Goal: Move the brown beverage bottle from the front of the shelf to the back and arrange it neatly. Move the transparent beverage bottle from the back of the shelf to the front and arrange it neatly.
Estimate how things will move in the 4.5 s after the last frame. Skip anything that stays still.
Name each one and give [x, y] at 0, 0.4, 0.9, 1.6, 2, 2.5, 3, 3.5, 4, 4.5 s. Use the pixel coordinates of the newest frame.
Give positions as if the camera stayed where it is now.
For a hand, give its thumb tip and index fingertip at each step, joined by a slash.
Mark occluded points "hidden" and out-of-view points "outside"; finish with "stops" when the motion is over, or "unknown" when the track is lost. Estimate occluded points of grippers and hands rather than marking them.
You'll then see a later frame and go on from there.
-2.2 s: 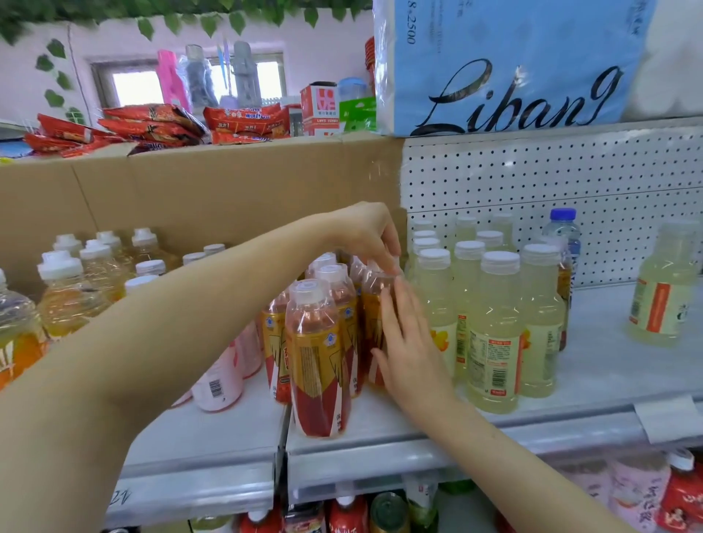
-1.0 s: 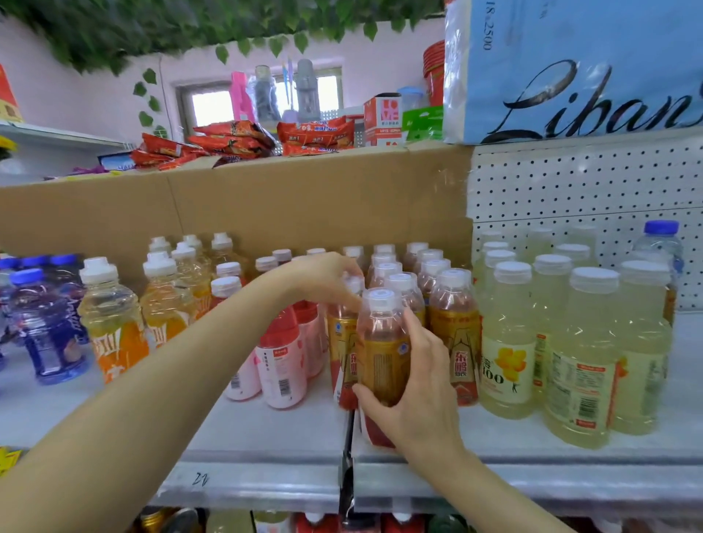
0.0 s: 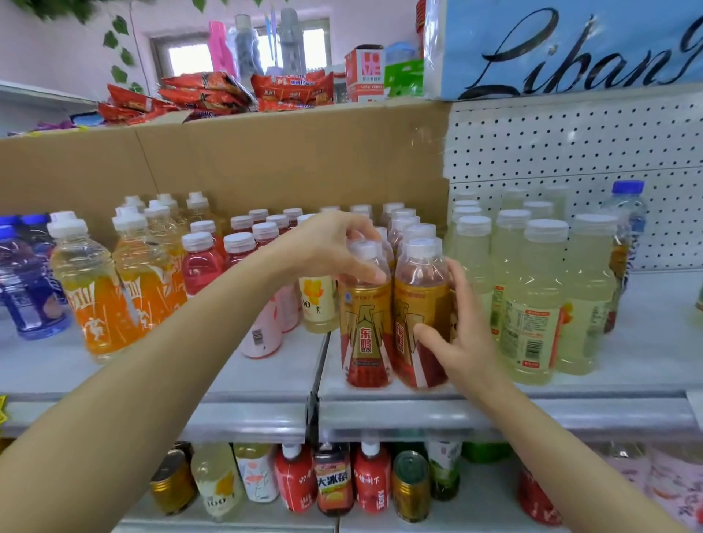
pale yellow C100 bottle: [317, 288] [317, 288] [317, 274] [351, 177] [586, 405] [702, 437] outside outside outside outside
pale yellow C100 bottle: [534, 303] [534, 303] [534, 303] [534, 303] [534, 303] [535, 302] [530, 304] outside outside outside
left hand: [384, 275]/[380, 240] [351, 197]/[334, 178] [330, 251]/[308, 231] [343, 38]/[326, 41] [585, 263]/[560, 277] [567, 323]/[493, 296] [583, 315]/[504, 291] outside outside outside
right hand: [407, 318]/[440, 258] [400, 312]/[457, 256] [396, 316]/[450, 256] [436, 312]/[466, 254] [530, 384]/[573, 312] [685, 418]/[690, 384] outside outside outside outside

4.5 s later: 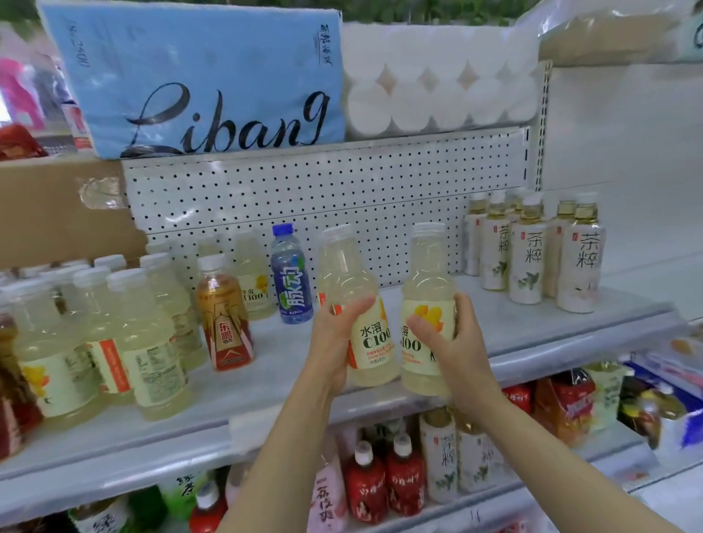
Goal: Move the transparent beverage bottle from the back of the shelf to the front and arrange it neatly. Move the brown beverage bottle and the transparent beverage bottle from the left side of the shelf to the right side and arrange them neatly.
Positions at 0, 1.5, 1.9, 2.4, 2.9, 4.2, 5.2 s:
brown drink bottle with gold and red label: [224, 313] [224, 313] [221, 305] [228, 295] [47, 332] outside outside
pale yellow C100 bottle: [428, 311] [391, 289] [391, 293] [391, 293] [391, 293] hidden hidden
pale yellow C100 bottle: [358, 308] [338, 310] [339, 310] [328, 316] [254, 307] [208, 311] [208, 311]
left hand: [378, 301]/[371, 297] [364, 317]/[338, 286] [256, 312]/[188, 312] [251, 289]/[213, 291] [97, 329]/[61, 320] outside outside
right hand: [408, 320]/[427, 298] [370, 299]/[407, 260] [318, 333]/[358, 285] [300, 334]/[331, 297] [226, 324]/[259, 295] outside outside

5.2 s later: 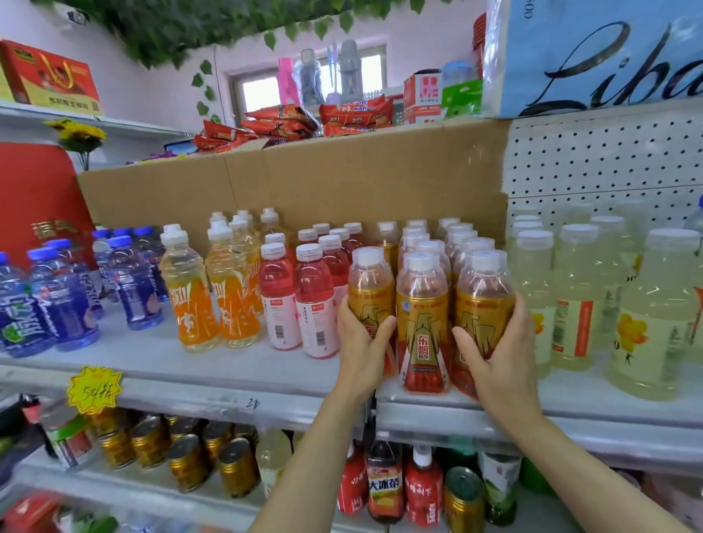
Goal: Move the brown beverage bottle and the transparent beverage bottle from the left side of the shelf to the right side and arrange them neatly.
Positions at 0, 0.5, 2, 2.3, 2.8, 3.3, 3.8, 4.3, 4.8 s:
brown drink bottle with gold and red label: [483, 322] [483, 322] [483, 322] [483, 322] [483, 322] [483, 322] [467, 324] [441, 323] [424, 306]
brown drink bottle with gold and red label: [423, 324] [423, 324] [422, 320] [378, 310] [380, 284] [370, 248] stops
brown drink bottle with gold and red label: [432, 258] [432, 258] [432, 258] [432, 258] [432, 258] [427, 297] [378, 299] [369, 302] [371, 297]
brown drink bottle with gold and red label: [372, 311] [358, 312] [357, 259] [357, 259] hidden hidden hidden hidden hidden
left hand: [395, 314]/[355, 292] [374, 319]/[382, 233] [450, 343]/[391, 268] [398, 328]/[346, 266] [394, 304]/[356, 252] [443, 297]/[399, 263] [409, 304]/[357, 278] [386, 330]/[340, 284] [443, 355]/[382, 270]
right hand: [453, 325]/[508, 283] [453, 327]/[510, 284] [461, 308]/[507, 257] [453, 324]/[513, 268] [454, 326]/[515, 274] [452, 341]/[509, 286] [443, 345]/[485, 296] [422, 337]/[459, 300] [420, 349]/[477, 285]

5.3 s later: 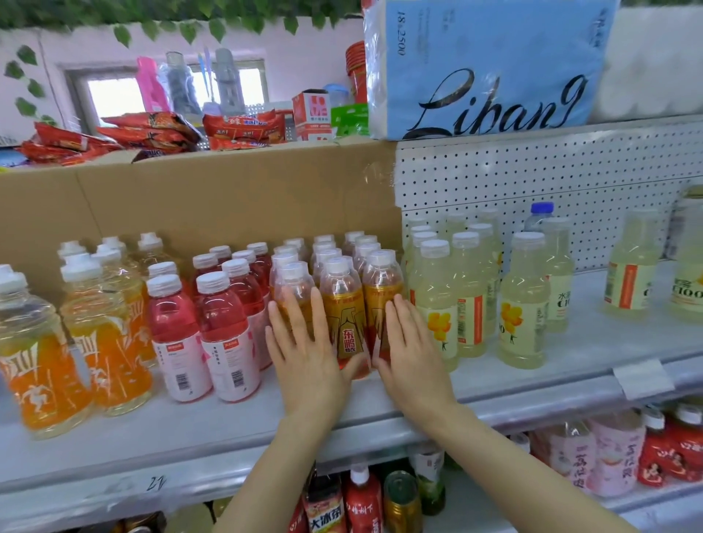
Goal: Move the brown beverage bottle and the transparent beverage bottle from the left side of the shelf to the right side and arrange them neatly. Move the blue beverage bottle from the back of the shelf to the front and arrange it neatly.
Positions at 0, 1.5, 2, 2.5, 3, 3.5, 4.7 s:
brown drink bottle with gold and red label: [343, 319] [381, 316] stops
pale yellow C100 bottle: [632, 264] [632, 264] [632, 264] [632, 264] [627, 278] [581, 292] hidden
blue Mizone bottle with lime label: [539, 220] [539, 220] [550, 256] [545, 242] [591, 115] [552, 171] [418, 430]
left hand: [368, 353]/[308, 289] [575, 199]/[544, 178] [572, 223]/[541, 206] [551, 198]/[533, 183] [606, 21]/[593, 43] [574, 60]/[567, 81] [385, 287]/[361, 293]
right hand: [371, 354]/[393, 301] [557, 306]/[570, 268] [634, 282]/[659, 237] [614, 277]/[652, 237] [611, 287]/[631, 250] [563, 303]/[584, 263] [422, 493]/[436, 357]

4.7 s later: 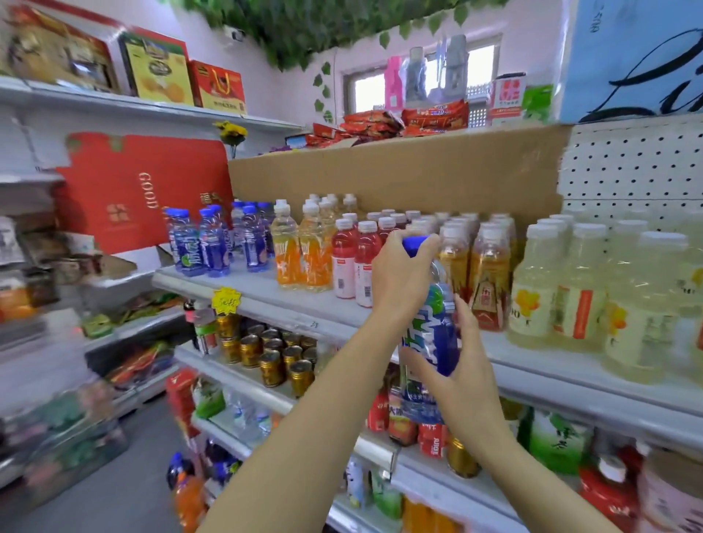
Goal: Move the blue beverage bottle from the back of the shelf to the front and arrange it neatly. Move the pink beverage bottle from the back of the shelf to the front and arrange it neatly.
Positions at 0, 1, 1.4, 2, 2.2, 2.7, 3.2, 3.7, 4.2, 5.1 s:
blue Mizone bottle with lime label: [428, 330] [240, 262] [233, 244] stops
pink drink bottle with white cap: hidden [236, 234] [236, 234] [230, 233] [236, 234] [220, 183] [208, 166] [224, 191] [279, 239] [359, 268]
left hand: [433, 235]/[423, 239] [220, 261]/[214, 255] [204, 209]/[201, 204] [248, 214]/[257, 213] [252, 221]/[255, 219] [241, 158]/[244, 157] [226, 128]/[232, 125] [246, 151]/[254, 149] [305, 199]/[314, 197] [360, 269]/[349, 252]
right hand: [404, 345]/[455, 289] [231, 272]/[261, 242] [224, 253]/[249, 230] [218, 255]/[240, 237] [223, 254]/[247, 235] [272, 245]/[286, 228] [278, 245]/[295, 226] [264, 227]/[277, 223] [287, 247]/[311, 233] [352, 278]/[382, 261]

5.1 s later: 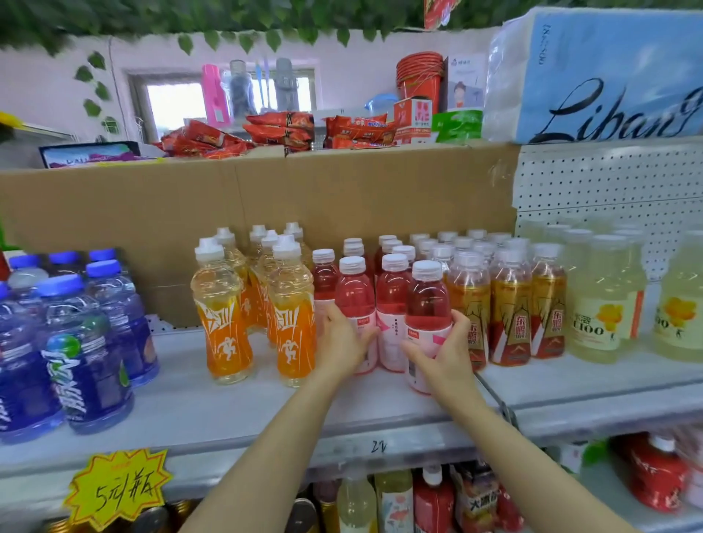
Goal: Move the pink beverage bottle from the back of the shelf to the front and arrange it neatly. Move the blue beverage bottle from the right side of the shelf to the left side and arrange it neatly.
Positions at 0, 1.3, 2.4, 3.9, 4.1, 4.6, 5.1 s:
blue Mizone bottle with lime label: [83, 355] [83, 355] [148, 349] [142, 343] stops
orange sports drink bottle: [221, 313] [216, 305] [204, 307] stops
orange sports drink bottle: [292, 314] [292, 313] [271, 314] stops
blue Mizone bottle with peach label: [16, 368] [16, 368] [18, 348] [69, 367] [70, 365] [59, 362] [53, 363]
blue Mizone bottle: [121, 323] [121, 323] [121, 323] [73, 326] [63, 322] [72, 310] [23, 305]
left hand: [377, 325]/[342, 305] [270, 353]/[252, 303] [61, 345]/outside [114, 282]/[136, 268] [113, 281]/[118, 273] [121, 276]/[124, 264] [33, 274]/[62, 249]
right hand: [398, 344]/[440, 309] [296, 342]/[306, 298] [118, 347]/[172, 308] [42, 321]/[71, 275] [45, 320]/[72, 274] [29, 319]/[69, 275] [20, 320]/[61, 278]

